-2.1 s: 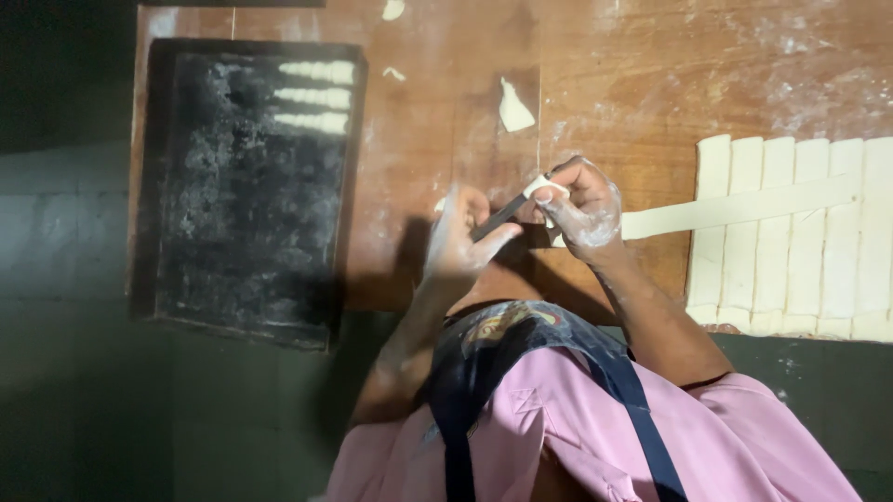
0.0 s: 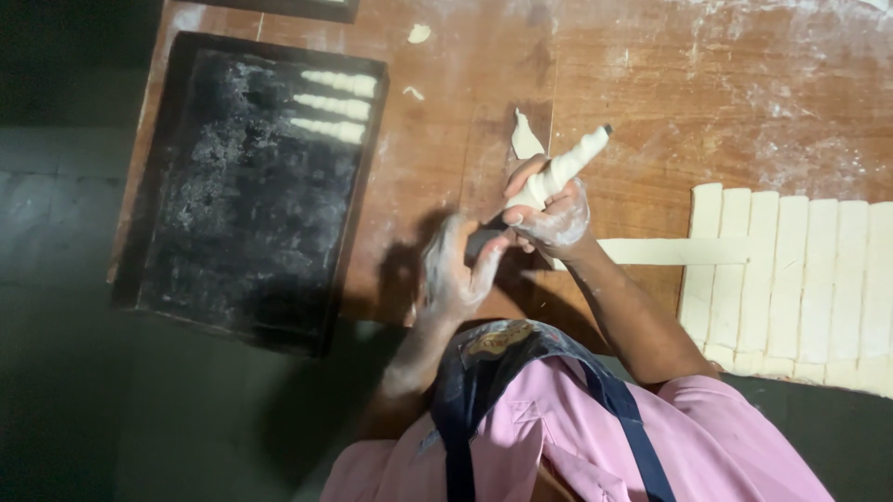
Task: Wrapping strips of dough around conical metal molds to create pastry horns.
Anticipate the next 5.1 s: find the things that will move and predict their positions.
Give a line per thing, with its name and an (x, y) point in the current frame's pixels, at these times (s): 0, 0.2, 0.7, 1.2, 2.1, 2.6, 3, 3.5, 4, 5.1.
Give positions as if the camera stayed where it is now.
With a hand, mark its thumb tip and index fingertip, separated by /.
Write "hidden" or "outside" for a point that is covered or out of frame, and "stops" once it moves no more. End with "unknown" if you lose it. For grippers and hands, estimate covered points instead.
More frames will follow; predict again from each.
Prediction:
conical metal mold: (539, 190) (529, 201) (552, 183) (555, 178) (564, 164) (563, 160) (562, 161) (580, 181) (501, 174) (459, 186)
strip of dough: (558, 173) (543, 180) (568, 171) (561, 171) (564, 164) (563, 160) (562, 161) (577, 181) (500, 178) (459, 186)
left hand: (478, 233)/(509, 255) (473, 232)/(491, 277) (502, 232)/(492, 228) (474, 225)/(500, 257) (512, 227)/(506, 226) (517, 225)/(503, 213) (521, 224)/(498, 198) (481, 204)/(486, 233) (493, 225)/(501, 204) (497, 239)/(495, 211)
right hand: (505, 221)/(511, 197) (509, 239)/(509, 206) (509, 219)/(511, 198) (505, 240)/(507, 198) (528, 209)/(519, 189) (527, 196)/(518, 187) (536, 184)/(521, 183) (520, 229)/(517, 184) (503, 248)/(505, 232) (502, 238)/(506, 197)

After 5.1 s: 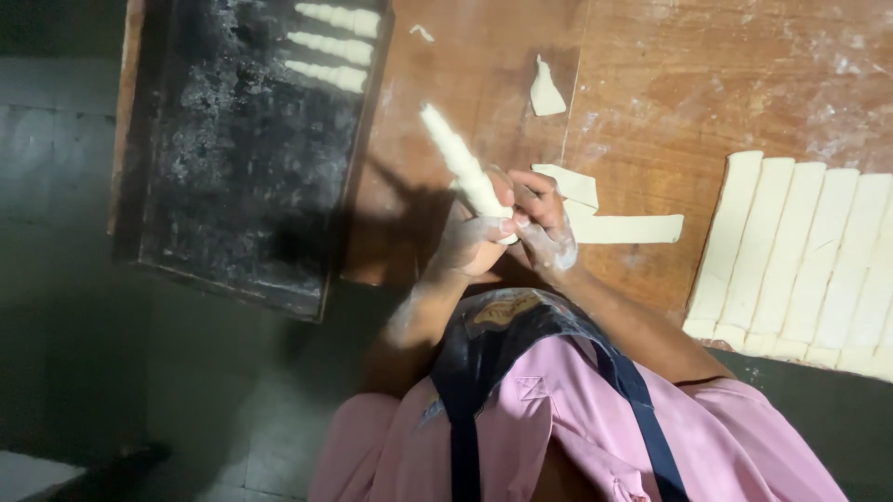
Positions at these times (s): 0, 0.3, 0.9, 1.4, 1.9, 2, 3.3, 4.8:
conical metal mold: (465, 170) (470, 173) (428, 163) (417, 193) (363, 177) (363, 168) (353, 104) (353, 104)
strip of dough: (465, 170) (470, 173) (428, 163) (417, 193) (363, 177) (363, 168) (353, 104) (353, 104)
left hand: (505, 228)/(504, 197) (514, 243)/(518, 200) (444, 181)/(463, 161) (381, 196)/(372, 165) (340, 171)/(325, 167) (340, 167)/(330, 159) (525, 159)/(522, 147) (563, 188)/(573, 177)
right hand: (510, 224)/(515, 177) (515, 224)/(499, 172) (524, 198)/(513, 167) (500, 211)/(499, 201) (422, 185)/(424, 169) (425, 179)/(425, 165) (790, 148)/(791, 137) (580, 218)/(571, 207)

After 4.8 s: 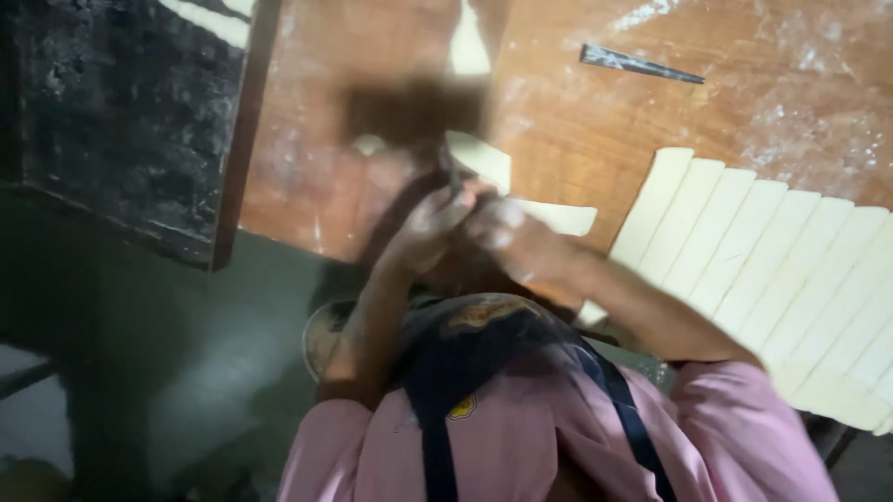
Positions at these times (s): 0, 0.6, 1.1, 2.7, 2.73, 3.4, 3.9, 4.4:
conical metal mold: (452, 179) (416, 183) (416, 217) (544, 324) (546, 329) (565, 307) (567, 285) (580, 277)
strip of dough: (513, 209) (538, 203) (486, 236) (602, 292) (606, 288) (616, 270) (609, 245) (609, 241)
left hand: (464, 197)/(478, 184) (412, 195)/(412, 172) (429, 216)/(433, 198) (512, 340)/(517, 337) (511, 347)/(520, 352) (501, 336)/(511, 355) (492, 348)/(488, 314) (481, 323)/(499, 345)
right hand: (473, 235)/(464, 224) (511, 152)/(522, 144) (460, 203)/(460, 200) (572, 336)/(566, 285) (573, 338)/(564, 287) (558, 325)/(558, 268) (548, 299)/(560, 239) (537, 315)/(542, 250)

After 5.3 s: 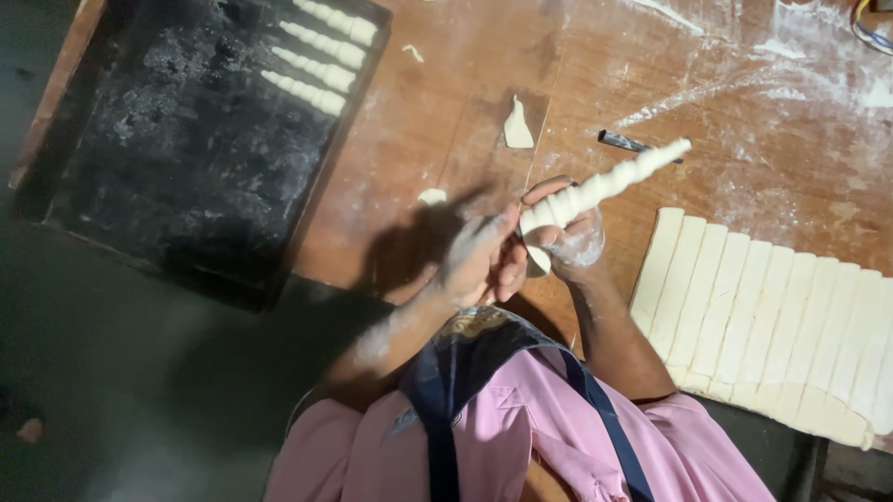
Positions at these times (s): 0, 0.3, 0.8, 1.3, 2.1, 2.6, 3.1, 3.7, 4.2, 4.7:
conical metal mold: (597, 188) (589, 184) (574, 192) (573, 208) (481, 169) (463, 162) (456, 177) (412, 173) (403, 175) (332, 145)
strip of dough: (597, 188) (589, 184) (574, 192) (573, 208) (481, 169) (463, 163) (456, 177) (412, 173) (403, 175) (332, 145)
left hand: (518, 228)/(517, 237) (529, 237)/(516, 215) (520, 236)/(507, 196) (482, 198)/(482, 226) (489, 233)/(487, 207) (486, 225)/(493, 199) (476, 244)/(502, 179) (439, 209)/(447, 172) (367, 162)/(356, 143) (296, 143)/(278, 135)
right hand: (546, 237)/(534, 200) (558, 225)/(535, 193) (562, 199)/(524, 193) (504, 236)/(511, 194) (499, 232)/(507, 222) (506, 234)/(502, 178) (503, 200)/(486, 172) (457, 237)/(477, 212) (470, 208)/(473, 197) (382, 161)/(383, 145)

